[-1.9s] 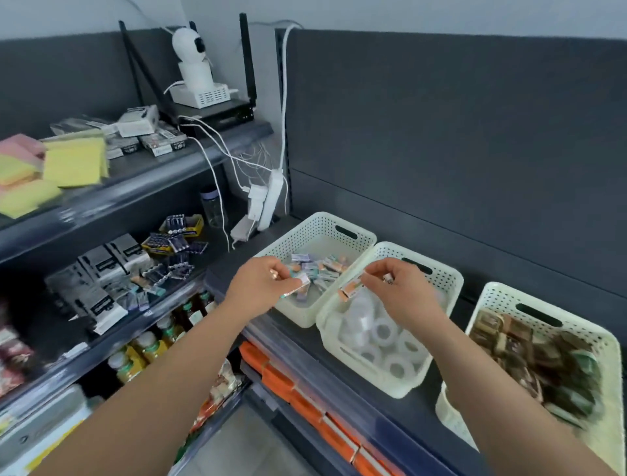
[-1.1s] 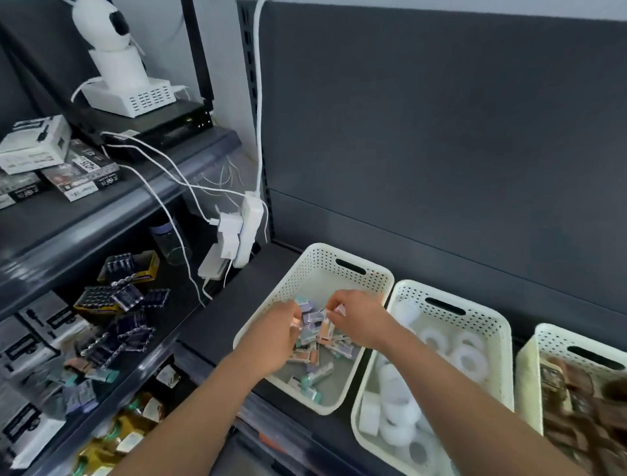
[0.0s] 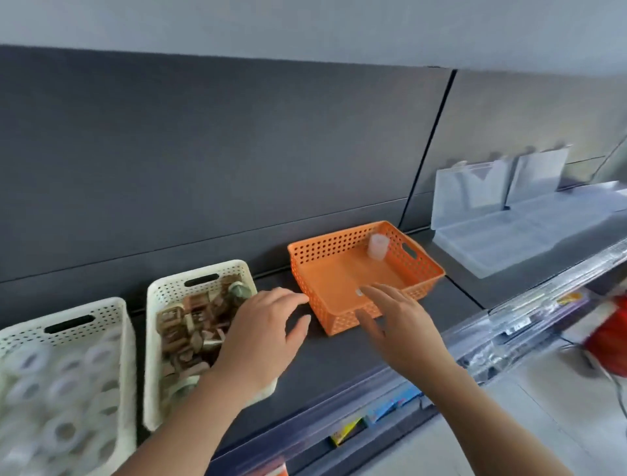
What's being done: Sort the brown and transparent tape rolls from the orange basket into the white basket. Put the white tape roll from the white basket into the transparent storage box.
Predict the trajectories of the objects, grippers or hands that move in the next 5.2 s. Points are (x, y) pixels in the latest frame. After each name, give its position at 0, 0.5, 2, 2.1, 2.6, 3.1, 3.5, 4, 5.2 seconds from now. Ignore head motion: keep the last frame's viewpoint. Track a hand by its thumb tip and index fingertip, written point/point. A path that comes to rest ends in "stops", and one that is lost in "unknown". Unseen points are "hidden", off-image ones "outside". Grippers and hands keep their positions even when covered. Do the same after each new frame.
white perforated basket of tape rolls: (64, 393) (64, 393) (64, 393) (64, 393) (64, 393) (64, 393) (56, 412) (51, 414) (437, 334)
translucent tape roll: (377, 252) (377, 252) (339, 257) (306, 268) (33, 406) (10, 420) hidden hidden hidden
translucent tape roll: (379, 241) (379, 241) (355, 227) (332, 236) (135, 324) (96, 370) hidden hidden hidden
left hand: (308, 312)/(307, 298) (343, 281)/(339, 272) (354, 256)/(330, 242) (322, 270)/(298, 258) (64, 406)/(24, 396) outside outside outside (376, 335)/(365, 339)
right hand: (358, 310)/(359, 284) (410, 269)/(409, 263) (363, 227)/(361, 218) (340, 236)/(337, 227) (146, 323)/(133, 313) (101, 372)/(90, 347) (96, 412)/(118, 369) (100, 392)/(113, 383) (504, 371)/(503, 327)

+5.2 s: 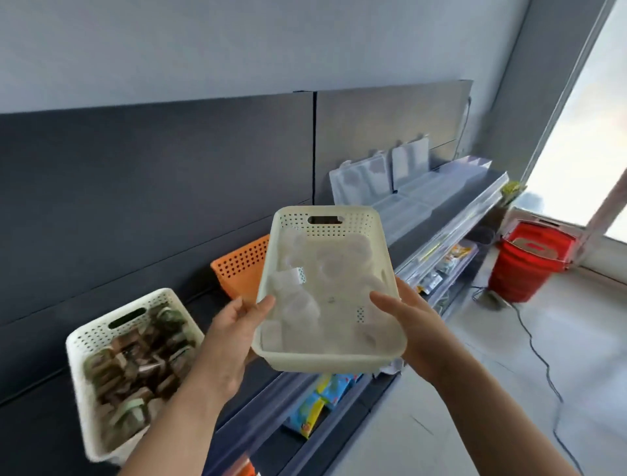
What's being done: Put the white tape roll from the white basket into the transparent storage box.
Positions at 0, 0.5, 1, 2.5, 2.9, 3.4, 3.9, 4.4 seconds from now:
white perforated basket of tape rolls: (328, 290) (454, 241) (465, 198) (450, 168) stops
translucent tape roll: hidden hidden hidden (422, 177) (422, 177) (422, 177) (423, 173) (455, 149)
translucent tape roll: hidden hidden hidden (428, 169) (428, 169) (428, 169) (436, 162) (460, 148)
left hand: (276, 299)/(274, 309) (423, 244)/(417, 231) (437, 199)/(436, 190) (432, 170)/(432, 168) (424, 173)/(424, 176) (434, 167)/(418, 163) (431, 171)/(420, 161) (464, 147)/(455, 143)
right hand: (369, 298)/(367, 269) (490, 244)/(490, 230) (491, 198)/(494, 194) (470, 159)/(466, 163) (460, 161)/(460, 171) (447, 157)/(440, 156) (435, 162)/(438, 163) (464, 148)/(463, 150)

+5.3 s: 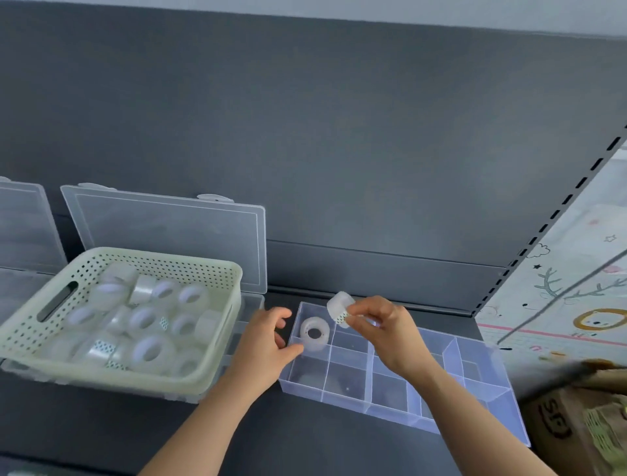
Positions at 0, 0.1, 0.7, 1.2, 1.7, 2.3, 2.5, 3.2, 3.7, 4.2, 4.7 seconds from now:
translucent tape roll: (340, 308) (326, 311) (303, 325) stops
translucent tape roll: hidden hidden hidden hidden hidden (138, 289) (140, 286) (327, 296) (344, 338) (346, 346) (346, 346)
translucent tape roll: hidden hidden hidden hidden hidden (87, 293) (104, 294) (233, 282) (305, 313) (350, 318) (347, 334)
translucent tape roll: hidden hidden hidden hidden (127, 308) (149, 300) (157, 297) (189, 285) (276, 316) (297, 322) (305, 311)
left hand: (303, 340)/(293, 311) (296, 340)/(289, 322) (290, 337)/(290, 315) (238, 299)/(241, 274) (137, 300)/(141, 277) (89, 295)/(103, 279) (101, 300)/(116, 286) (224, 291)/(226, 284) (302, 325)/(300, 317) (315, 286)/(315, 306) (317, 317)/(303, 285)
right hand: (346, 318)/(345, 316) (334, 321)/(328, 319) (306, 333)/(302, 335) (298, 292)/(289, 289) (180, 278)/(177, 274) (136, 288)/(132, 283) (138, 286)/(140, 278) (334, 305)/(337, 301) (355, 332)/(356, 344) (361, 311)/(359, 311) (365, 311)/(364, 322)

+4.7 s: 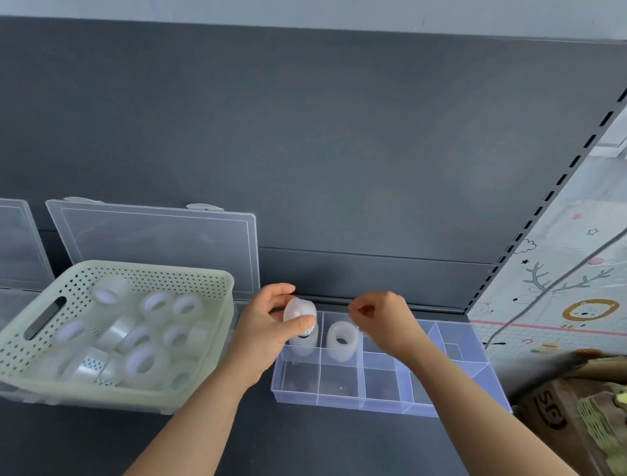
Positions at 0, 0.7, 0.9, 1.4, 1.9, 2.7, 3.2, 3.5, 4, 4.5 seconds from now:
translucent tape roll: (300, 317) (377, 338) (375, 346) stops
translucent tape roll: hidden hidden hidden hidden (183, 306) (177, 296) (246, 287) (379, 316) (376, 336) (354, 334)
translucent tape roll: hidden hidden hidden hidden hidden hidden (164, 272) (296, 312) (339, 329) (426, 328)
translucent tape roll: hidden hidden hidden hidden (57, 303) (61, 287) (65, 272) (255, 313) (320, 329) (372, 316)
left hand: (312, 322)/(297, 290) (345, 347)/(336, 300) (345, 343)/(336, 300) (156, 309)/(155, 294) (101, 302)/(99, 314) (168, 304)/(160, 283) (173, 276)/(182, 260) (306, 324)/(299, 295) (343, 341)/(331, 305) (387, 318)/(371, 310)
right hand: (359, 314)/(359, 325) (393, 329)/(403, 338) (390, 325)/(389, 327) (250, 301)/(244, 287) (176, 300)/(182, 285) (171, 303)/(189, 296) (244, 297)/(248, 275) (375, 322)/(385, 317) (383, 325)/(393, 332) (431, 319)/(424, 326)

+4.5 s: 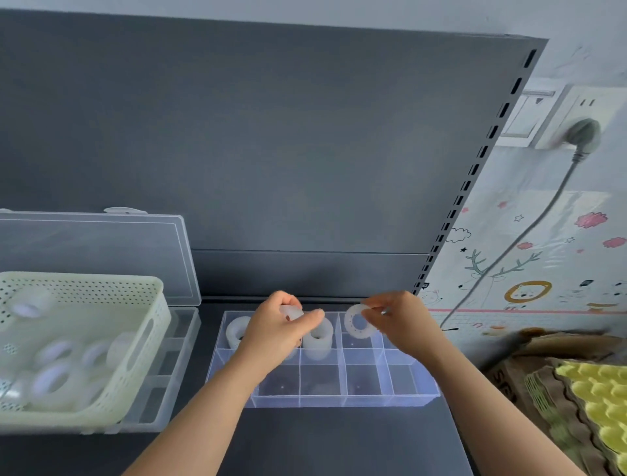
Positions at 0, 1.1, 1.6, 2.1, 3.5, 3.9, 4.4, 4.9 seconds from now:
translucent tape roll: (361, 321) (355, 346) (355, 346) hidden hidden hidden hidden hidden
translucent tape roll: (291, 313) (360, 329) (345, 337) stops
translucent tape roll: (31, 302) (31, 302) (31, 302) (31, 302) (19, 302) (23, 315) (186, 300) (400, 323)
translucent tape roll: hidden hidden hidden hidden outside outside (64, 305) (316, 317)
translucent tape roll: hidden hidden hidden hidden outside outside (91, 338) (288, 339)
left hand: (320, 314)/(306, 307) (330, 348)/(319, 306) (288, 322)/(281, 286) (63, 372)/(68, 359) outside outside (98, 292)/(105, 291) (315, 302)/(314, 303)
right hand: (367, 312)/(360, 319) (372, 321)/(377, 326) (317, 313)/(320, 303) (121, 320)/(125, 296) (1, 308)/(4, 282) (15, 308)/(20, 292) (192, 297)/(196, 286) (413, 314)/(406, 310)

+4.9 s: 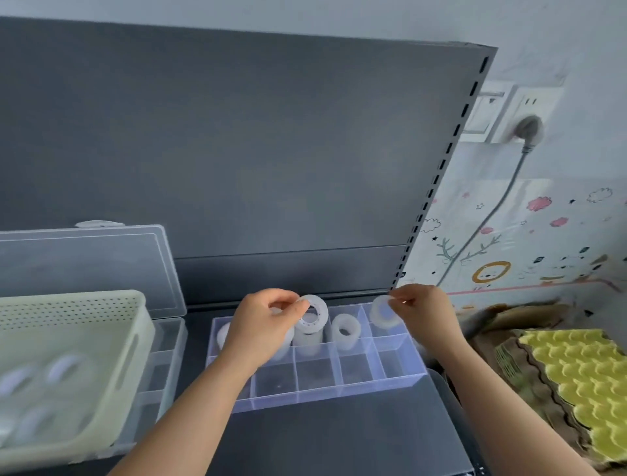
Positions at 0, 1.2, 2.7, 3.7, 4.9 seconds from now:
translucent tape roll: (385, 311) (380, 338) stops
translucent tape roll: (311, 313) (378, 323) stops
translucent tape roll: (281, 339) (329, 318) (234, 386) stops
translucent tape roll: hidden hidden hidden outside (32, 348)
left hand: (306, 299)/(305, 301) (328, 307)/(333, 302) (95, 365)/(102, 332) outside (73, 349)/(79, 323)
right hand: (397, 302)/(389, 299) (392, 312)/(395, 319) (202, 326)/(195, 321) outside (215, 327)/(213, 330)

